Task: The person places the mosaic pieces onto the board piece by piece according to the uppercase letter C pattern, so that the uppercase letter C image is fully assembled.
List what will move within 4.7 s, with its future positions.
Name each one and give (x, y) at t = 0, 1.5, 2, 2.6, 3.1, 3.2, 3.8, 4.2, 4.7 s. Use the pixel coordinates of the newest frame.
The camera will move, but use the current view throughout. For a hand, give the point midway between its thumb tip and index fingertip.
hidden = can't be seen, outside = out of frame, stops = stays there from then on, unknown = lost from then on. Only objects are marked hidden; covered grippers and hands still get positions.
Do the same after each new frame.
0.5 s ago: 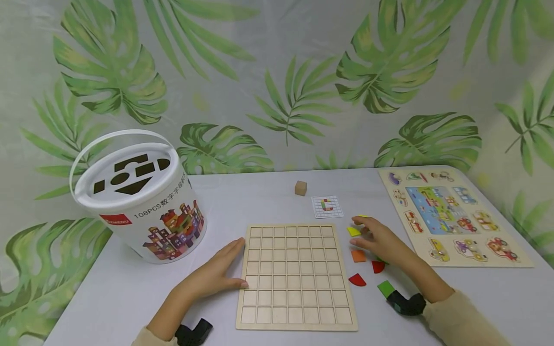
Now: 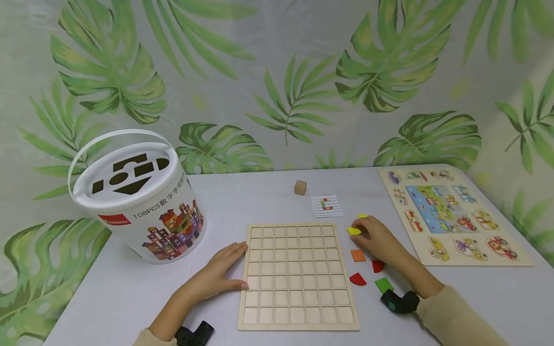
yellow quarter-circle tile: (354, 231) (279, 242) stops
red square tile: (381, 231) (381, 231) (381, 231) (381, 231) (381, 231) (381, 231) (378, 234) (359, 227) (308, 226)
right hand: (354, 232) (281, 242) (285, 239) (338, 217) (373, 224) (374, 227) (376, 234) (359, 228) (309, 227)

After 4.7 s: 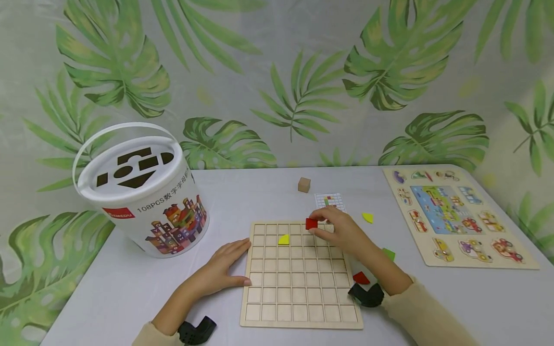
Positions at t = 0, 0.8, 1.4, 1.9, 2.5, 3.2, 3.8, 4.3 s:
red square tile: (312, 224) (297, 240) stops
yellow quarter-circle tile: (368, 217) (368, 217) (368, 217) (368, 217) (367, 219) (358, 219) (321, 230) (309, 239)
right hand: (313, 226) (301, 238) (303, 236) (349, 212) (369, 218) (359, 215) (322, 227) (310, 233)

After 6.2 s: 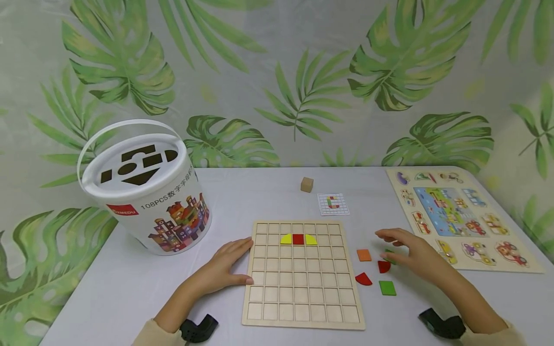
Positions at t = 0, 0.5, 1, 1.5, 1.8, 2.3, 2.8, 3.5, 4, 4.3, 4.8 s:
green square tile: (390, 257) (392, 257) (384, 248) (330, 235) (298, 239) (289, 250) stops
green square tile: (387, 287) (387, 287) (387, 287) (387, 287) (387, 287) (387, 287) (387, 287) (387, 287) (387, 287) (388, 288) (373, 271)
right hand: (379, 243) (390, 256) (381, 248) (331, 235) (301, 241) (291, 249) (290, 251) (328, 241) (381, 273) (388, 288) (374, 271)

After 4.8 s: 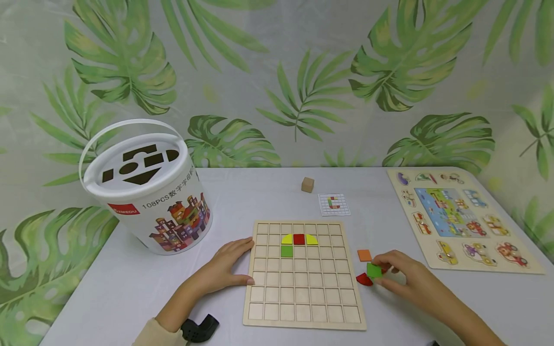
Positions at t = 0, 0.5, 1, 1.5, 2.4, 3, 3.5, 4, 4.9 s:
green square tile: (374, 271) (314, 247) (291, 262) (286, 264) stops
red quarter-circle tile: (364, 280) hidden hidden hidden hidden (366, 279) (358, 275) (316, 278) (287, 277)
right hand: (375, 271) (317, 247) (294, 261) (292, 263) (349, 261) (367, 280) (360, 276) (316, 279) (289, 277)

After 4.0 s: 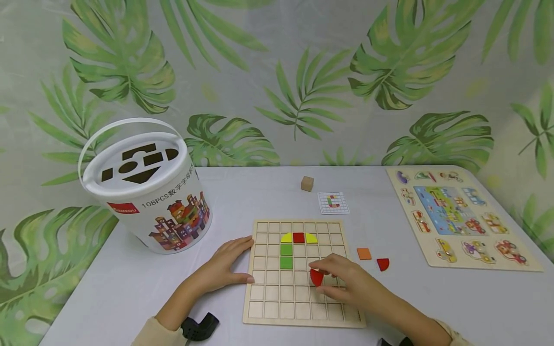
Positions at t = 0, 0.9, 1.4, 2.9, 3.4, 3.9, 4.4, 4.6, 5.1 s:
red quarter-circle tile: (316, 277) (287, 276) stops
orange square tile: (364, 253) (364, 253) (364, 253) (365, 255) (324, 268) (304, 278) stops
right hand: (316, 277) (289, 276) (291, 274) (368, 256) (329, 268) (308, 278) (304, 277) (304, 275) (350, 255)

